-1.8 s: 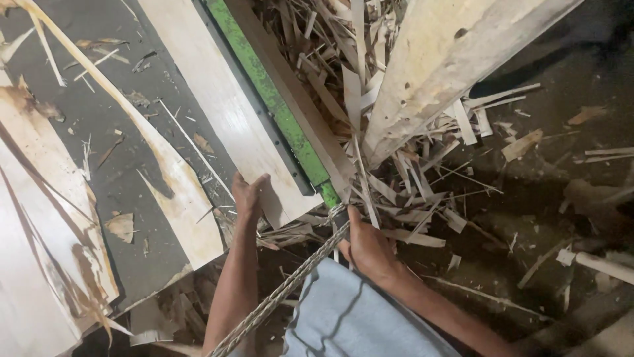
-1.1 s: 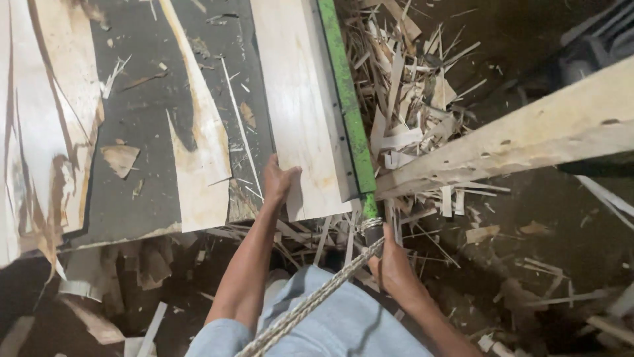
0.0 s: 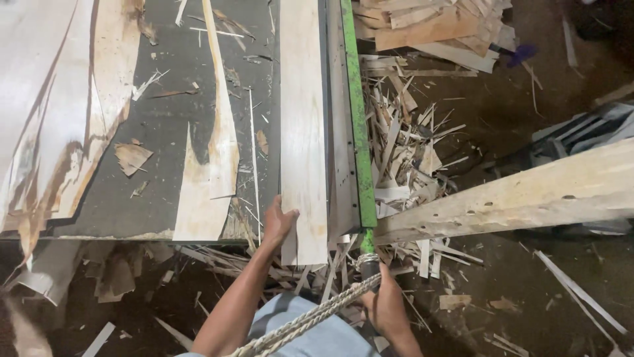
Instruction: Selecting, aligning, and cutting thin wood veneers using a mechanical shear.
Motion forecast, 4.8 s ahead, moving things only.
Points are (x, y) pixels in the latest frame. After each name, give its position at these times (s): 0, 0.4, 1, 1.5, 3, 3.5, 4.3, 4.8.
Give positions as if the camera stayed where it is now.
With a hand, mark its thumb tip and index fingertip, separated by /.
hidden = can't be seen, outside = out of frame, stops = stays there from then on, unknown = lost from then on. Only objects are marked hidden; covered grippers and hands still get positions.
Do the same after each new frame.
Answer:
green shear blade lever: (359, 121) (361, 119) (361, 125) (357, 121) (366, 134) (381, 141) (365, 140) (362, 145)
yellow-streaked veneer strip: (302, 124) (307, 145) (317, 152) (302, 136) (294, 125) (325, 156) (323, 151) (324, 150)
left hand: (296, 210)/(286, 196) (299, 265)/(292, 246) (308, 249)/(305, 234) (296, 249)/(295, 236) (295, 248)/(293, 241) (313, 243)/(309, 231) (323, 217)/(317, 207) (326, 208)/(314, 203)
right hand: (354, 286)/(361, 271) (357, 286)/(366, 270) (357, 288)/(365, 262) (332, 292)/(348, 265) (336, 306)/(358, 272) (347, 297)/(355, 280) (357, 292)/(368, 282) (357, 290)/(367, 277)

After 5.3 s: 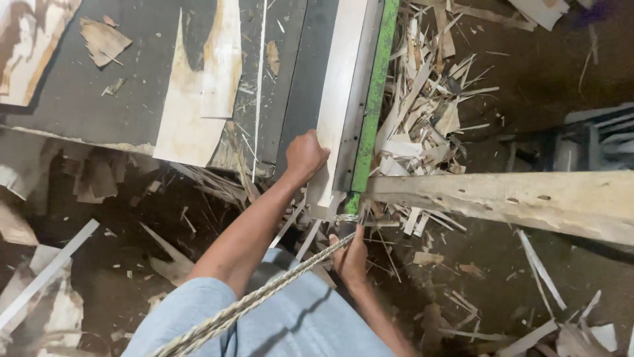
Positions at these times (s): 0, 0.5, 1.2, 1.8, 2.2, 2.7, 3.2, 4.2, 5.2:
green shear blade lever: (374, 94) (392, 109) (385, 36) (385, 36) (385, 36) (385, 36) (385, 36) (385, 36) (397, 53)
yellow-streaked veneer strip: (337, 94) (311, 86) (301, 85) (307, 51) (305, 48) (308, 22) (314, 23) (327, 8) (316, 37)
pale narrow veneer strip: hidden hidden hidden hidden hidden (350, 191) (452, 114) outside outside
pale veneer strip with rough edge: hidden hidden hidden hidden hidden hidden (483, 111) (85, 121) (85, 121)
left hand: (321, 148)/(313, 141) (288, 162)/(270, 137) (298, 154)/(283, 131) (297, 155)/(282, 131) (294, 158)/(279, 133) (292, 158)/(277, 136) (299, 159)/(284, 137) (321, 176)/(306, 145) (295, 156)/(303, 137)
right hand: (331, 235)/(345, 224) (350, 247)/(353, 225) (315, 184)/(324, 172) (321, 155)/(335, 151) (321, 153)/(314, 149) (340, 165)/(342, 153) (421, 176)/(426, 160) (418, 147)/(415, 133) (405, 216)/(373, 210)

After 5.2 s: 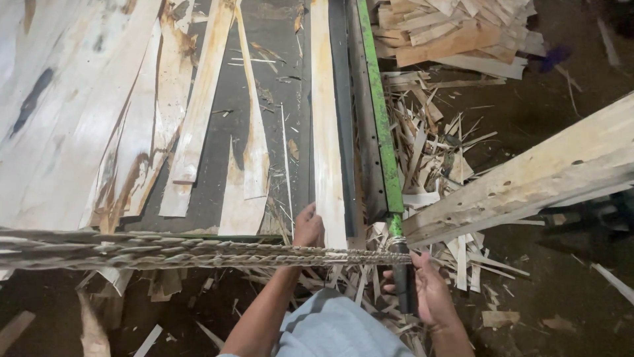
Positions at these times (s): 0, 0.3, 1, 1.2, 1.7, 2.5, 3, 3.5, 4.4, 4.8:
green shear blade lever: (381, 117) (382, 116) (381, 115) (380, 115) (378, 118) (374, 133) (372, 144) (371, 152) (390, 167) (390, 167)
yellow-streaked veneer strip: (326, 124) (327, 134) (337, 157) (341, 154) (348, 150) (350, 143) (352, 152) (355, 158) (326, 183) (334, 190)
left hand: (321, 217)/(326, 200) (327, 243)/(317, 216) (346, 271)/(331, 241) (346, 270)/(334, 239) (356, 260)/(346, 228) (350, 212)/(344, 190) (352, 206)/(344, 185) (355, 208)/(348, 185) (326, 227)/(322, 230) (336, 230)/(336, 233)
right hand: (429, 252)/(399, 254) (384, 275)/(392, 257) (403, 276)/(407, 255) (405, 274)/(408, 247) (399, 273)/(402, 250) (395, 268)/(406, 245) (399, 270)/(405, 244) (390, 272)/(398, 253) (363, 266)/(374, 244) (352, 266)/(347, 260)

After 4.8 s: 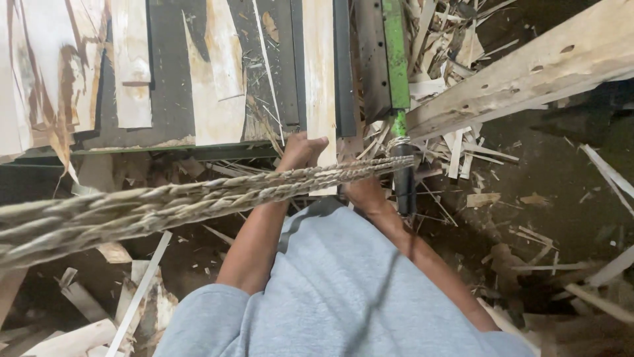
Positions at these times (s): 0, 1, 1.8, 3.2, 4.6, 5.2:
green shear blade lever: (396, 55) (396, 55) (396, 55) (363, 36) outside outside
yellow-streaked veneer strip: (320, 89) (247, 88) (119, 103) (134, 70) (182, 109) (66, 124)
left hand: (325, 138)/(326, 142) (173, 292)/(168, 283) (32, 165)/(39, 166) (110, 67)/(98, 60) (202, 122)/(201, 115) (99, 159)/(97, 155)
right hand: (346, 176)/(341, 170) (246, 141)/(245, 140) (297, 164)/(291, 158) (369, 188)/(381, 173) (343, 211)/(344, 208) (276, 172)/(276, 168)

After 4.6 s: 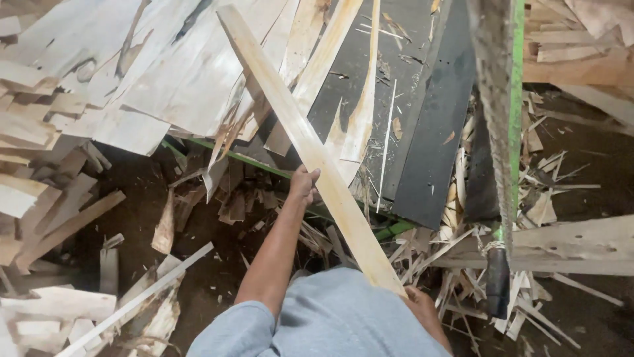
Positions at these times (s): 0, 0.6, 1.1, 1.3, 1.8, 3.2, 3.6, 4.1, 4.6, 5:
yellow-streaked veneer strip: (310, 154) (241, 133) (210, 92) (214, 91) (213, 80) (198, 71) (224, 91) (230, 81) (405, 110) (433, 135)
pale narrow veneer strip: (325, 55) (325, 55) (325, 55) (325, 55) (329, 64) (199, 55) (182, 75) (183, 62) (318, 90) (360, 97)
left hand: (319, 168)/(319, 164) (253, 162)/(252, 159) (227, 133)/(224, 125) (224, 128)/(223, 121) (218, 124)/(201, 113) (222, 129)/(219, 119) (191, 130)/(187, 120) (212, 139)/(202, 132) (319, 151)/(311, 139) (378, 211)/(377, 202)
right hand: (397, 294)/(398, 293) (355, 230)/(355, 228) (273, 196)/(274, 197) (292, 158)/(304, 148) (319, 140)/(344, 121) (224, 175)/(240, 141) (245, 155)/(249, 154) (261, 159)/(267, 161) (387, 198)/(386, 193) (412, 216)/(410, 221)

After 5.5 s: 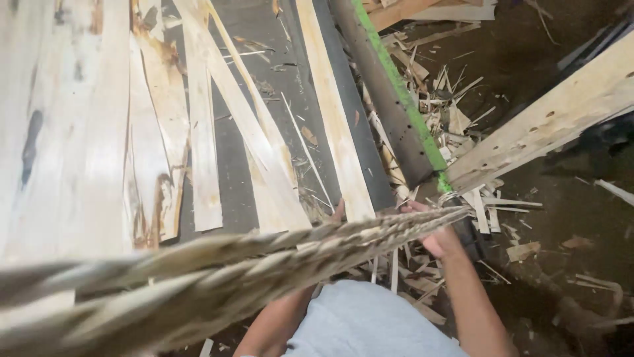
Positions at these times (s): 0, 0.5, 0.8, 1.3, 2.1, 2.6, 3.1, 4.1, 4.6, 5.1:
green shear blade lever: (398, 87) (403, 81) (407, 70) (401, 81) (398, 83) (396, 64) (410, 76) (406, 55) (403, 64) (406, 68)
yellow-streaked veneer strip: (332, 109) (349, 99) (353, 89) (361, 103) (352, 107) (338, 97) (271, 139) (275, 95) (267, 91) (267, 91)
pale narrow veneer strip: (243, 114) (243, 114) (243, 114) (243, 114) (243, 114) (243, 114) (272, 140) (251, 65) stops
pale veneer strip with rough edge: (201, 114) (201, 114) (201, 114) (201, 114) (201, 114) (201, 114) (201, 114) (201, 114) (208, 73) (215, 84)
left hand: (357, 224)/(343, 200) (372, 190)/(353, 163) (375, 173)/(357, 149) (381, 165)/(364, 143) (370, 194)/(354, 170) (351, 182)/(343, 174) (296, 190)/(283, 188) (286, 192)/(274, 175) (229, 182)/(204, 176) (232, 173)/(228, 188)
right hand: (424, 205)/(409, 203) (438, 230)/(451, 186) (448, 216)/(456, 175) (445, 206)/(452, 170) (435, 217)/(440, 196) (439, 206)/(445, 187) (440, 202)/(454, 183) (448, 204)/(457, 189) (449, 218)/(460, 203) (450, 217)/(458, 204)

